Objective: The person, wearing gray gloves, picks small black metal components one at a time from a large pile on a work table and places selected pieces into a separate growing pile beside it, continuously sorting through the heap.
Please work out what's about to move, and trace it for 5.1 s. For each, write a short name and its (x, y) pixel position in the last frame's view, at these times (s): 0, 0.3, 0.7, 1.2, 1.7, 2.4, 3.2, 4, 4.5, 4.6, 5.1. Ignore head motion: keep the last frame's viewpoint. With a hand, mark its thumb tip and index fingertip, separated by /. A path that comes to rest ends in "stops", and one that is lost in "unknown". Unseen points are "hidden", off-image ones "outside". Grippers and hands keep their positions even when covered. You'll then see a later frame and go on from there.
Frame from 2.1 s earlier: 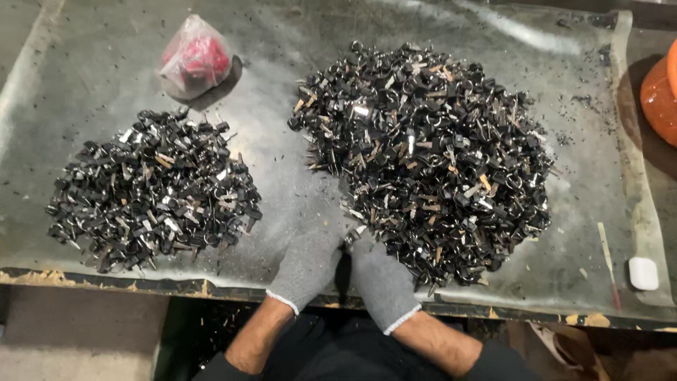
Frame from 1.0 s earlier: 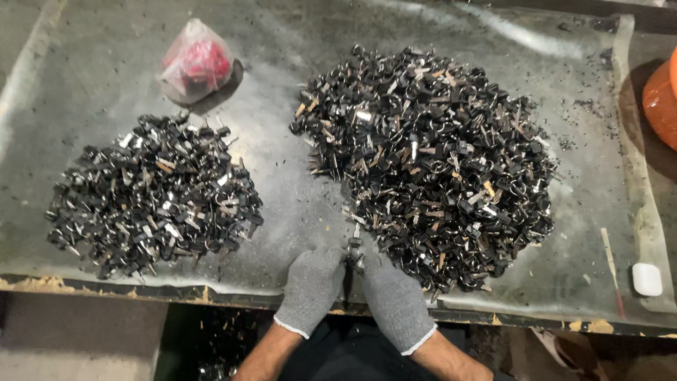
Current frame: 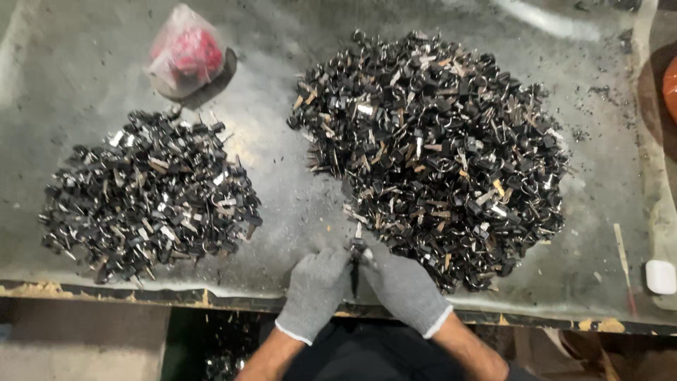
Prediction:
small metal hand tool: (366, 255) (360, 255) (358, 249) (363, 256) (365, 239) (360, 263) (365, 274) (355, 254) (356, 252) (359, 243) (353, 250)
left hand: (341, 267)/(345, 255) (342, 264)/(345, 251) (342, 256)/(343, 248) (342, 257)/(338, 229) (338, 259)/(337, 238) (342, 265)/(337, 264) (353, 282)/(346, 270) (339, 260)/(340, 246) (340, 261)/(345, 247) (339, 260)/(344, 238) (338, 258)/(342, 244)
right hand: (361, 272)/(365, 233) (362, 275)/(362, 231) (371, 261)/(376, 246) (365, 267)/(367, 259) (357, 252)/(367, 243) (358, 275)/(368, 267) (362, 282)/(366, 267) (360, 260)/(372, 238) (364, 260)/(370, 242) (358, 259)/(367, 252) (362, 258)/(371, 250)

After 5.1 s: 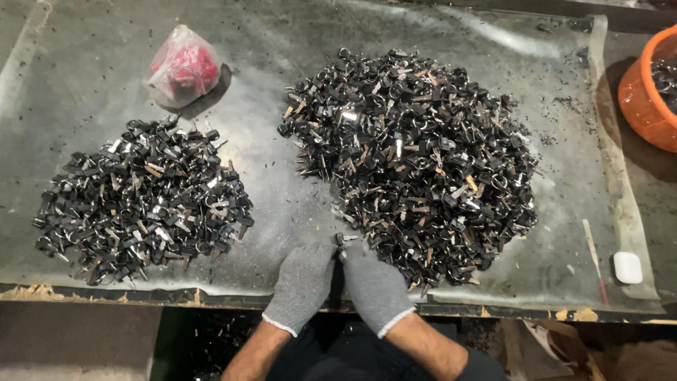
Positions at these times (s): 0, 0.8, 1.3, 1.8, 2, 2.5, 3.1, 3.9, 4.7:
black-headed keys on a ring: (341, 241) (345, 254) (283, 232) hidden hidden hidden hidden hidden hidden
black-headed keys on a ring: hidden hidden hidden hidden (336, 250) (338, 245) (344, 247) (347, 241) (351, 250)
small metal hand tool: (343, 255) (350, 263) (348, 264) (354, 259) (356, 257) (347, 260) (350, 265) hidden (347, 268)
left hand: (329, 262)/(332, 249) (329, 266)/(329, 259) (310, 245)/(303, 242) (354, 255)/(357, 237) (332, 263)/(331, 250) (328, 267)/(331, 256) (328, 272)/(335, 261) (330, 273)/(342, 251) (338, 276)/(333, 275)
right hand: (352, 263)/(361, 255) (357, 273)/(353, 264) (344, 275)/(345, 248) (361, 293)/(352, 270) (360, 277)/(361, 268) (347, 274)/(351, 251) (353, 275)/(362, 272) (356, 267)/(362, 258) (349, 286)/(355, 273)

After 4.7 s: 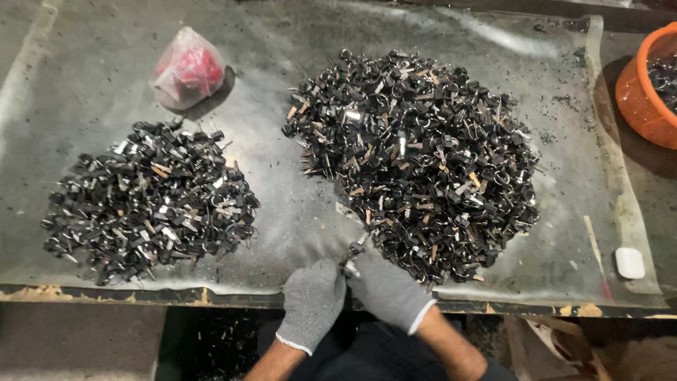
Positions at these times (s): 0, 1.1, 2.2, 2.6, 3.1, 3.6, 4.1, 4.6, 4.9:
black-headed keys on a ring: (354, 250) (342, 244) (354, 245) (350, 245) (352, 250) (351, 247) (346, 247) (351, 244) (343, 241)
small metal hand tool: (350, 268) (359, 271) hidden hidden (361, 254) (361, 254) (361, 253) (356, 261) (356, 261)
left hand: (342, 275)/(336, 274) (340, 262)/(339, 250) (336, 266)/(339, 256) (335, 267)/(338, 260) (337, 267)/(339, 250) (338, 261)/(340, 251) (335, 263)/(336, 248) (334, 266)/(340, 249) (331, 265)/(337, 240)
right hand: (353, 285)/(358, 273) (360, 286)/(369, 259) (369, 270)/(372, 254) (367, 273)/(370, 268) (359, 268)/(368, 251) (369, 267)/(370, 260) (358, 265)/(367, 250) (362, 271)/(370, 234) (358, 271)/(357, 242)

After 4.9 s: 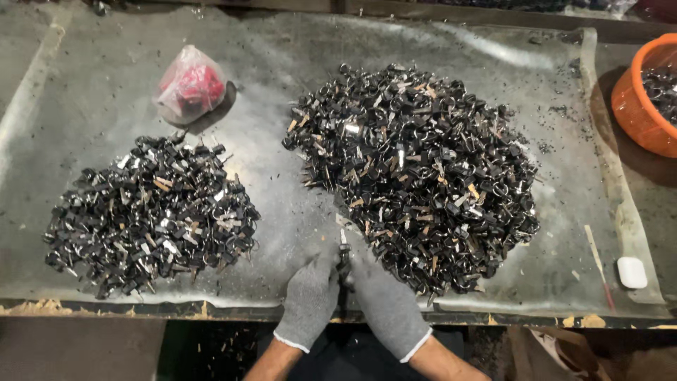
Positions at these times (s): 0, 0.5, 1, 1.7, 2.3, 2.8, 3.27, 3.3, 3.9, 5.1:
black-headed keys on a ring: (344, 252) (347, 254) (349, 264) (256, 238) stops
left hand: (332, 276)/(337, 251) (338, 280)/(336, 274) (339, 286)/(338, 284) (362, 210)/(353, 203) (339, 276)/(336, 264) (339, 275)/(339, 268) (337, 276)/(340, 267) (338, 274)/(340, 266) (340, 272)/(342, 264) (338, 278)/(341, 265)
right hand: (359, 282)/(357, 253) (358, 283)/(363, 274) (349, 296)/(354, 286) (357, 289)/(362, 275) (355, 292)/(365, 264) (354, 284)/(360, 276) (361, 283)/(364, 272) (362, 284)/(365, 273) (361, 282)/(368, 267) (360, 275)/(367, 271)

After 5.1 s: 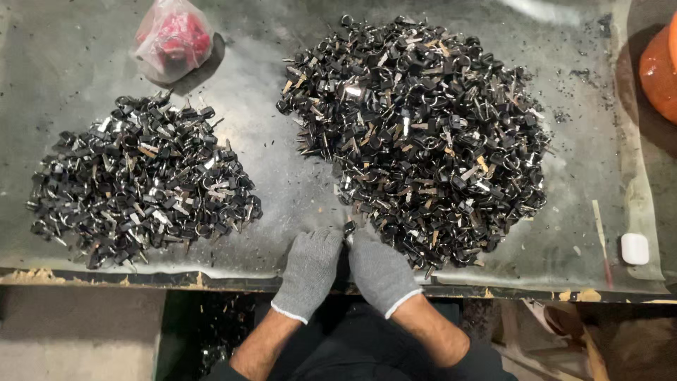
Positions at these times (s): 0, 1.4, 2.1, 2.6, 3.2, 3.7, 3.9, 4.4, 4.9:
black-headed keys on a ring: hidden hidden (352, 235) (346, 234) (342, 225) (345, 225) (342, 228) (335, 229) (346, 232)
small metal hand tool: (350, 240) (355, 245) (361, 250) (366, 248) (346, 239) (348, 235) (347, 236) (345, 239) (345, 247)
left hand: (336, 248)/(339, 236) (339, 253)/(334, 256) (345, 266)/(330, 275) (340, 241)/(335, 226) (330, 242)/(331, 235) (333, 248)/(335, 232) (326, 251)/(334, 230) (327, 248)/(328, 236) (335, 253)/(333, 250)
right hand: (359, 246)/(365, 242) (367, 250)/(372, 237) (364, 264)/(367, 239) (364, 266)/(375, 230) (355, 245)/(364, 236) (353, 251)/(356, 239) (359, 256)/(356, 225) (348, 248)/(351, 214) (348, 261)/(358, 248)

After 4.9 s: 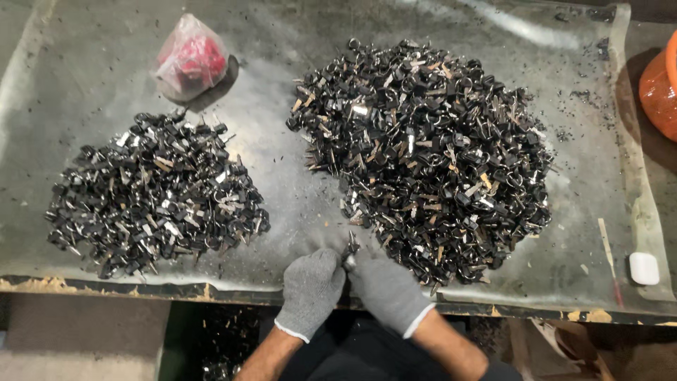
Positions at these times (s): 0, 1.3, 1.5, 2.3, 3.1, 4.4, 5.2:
black-headed keys on a ring: hidden hidden (354, 248) (356, 247) (348, 234) hidden hidden
black-headed keys on a ring: hidden hidden hidden hidden hidden (352, 257) (346, 239)
small metal hand tool: (350, 261) (363, 260) (365, 259) (360, 258) (351, 262) (348, 280) (353, 256)
left hand: (340, 267)/(338, 264) (365, 248)/(363, 237) (347, 256)/(343, 241) (341, 261)/(345, 255) (337, 267)/(346, 248) (339, 265)/(341, 243) (339, 270)/(342, 249)
right hand: (353, 276)/(363, 262) (378, 283)/(379, 249) (363, 269)/(372, 261) (368, 266)/(376, 259) (358, 267)/(370, 235) (360, 294)/(362, 280) (361, 291)/(370, 260)

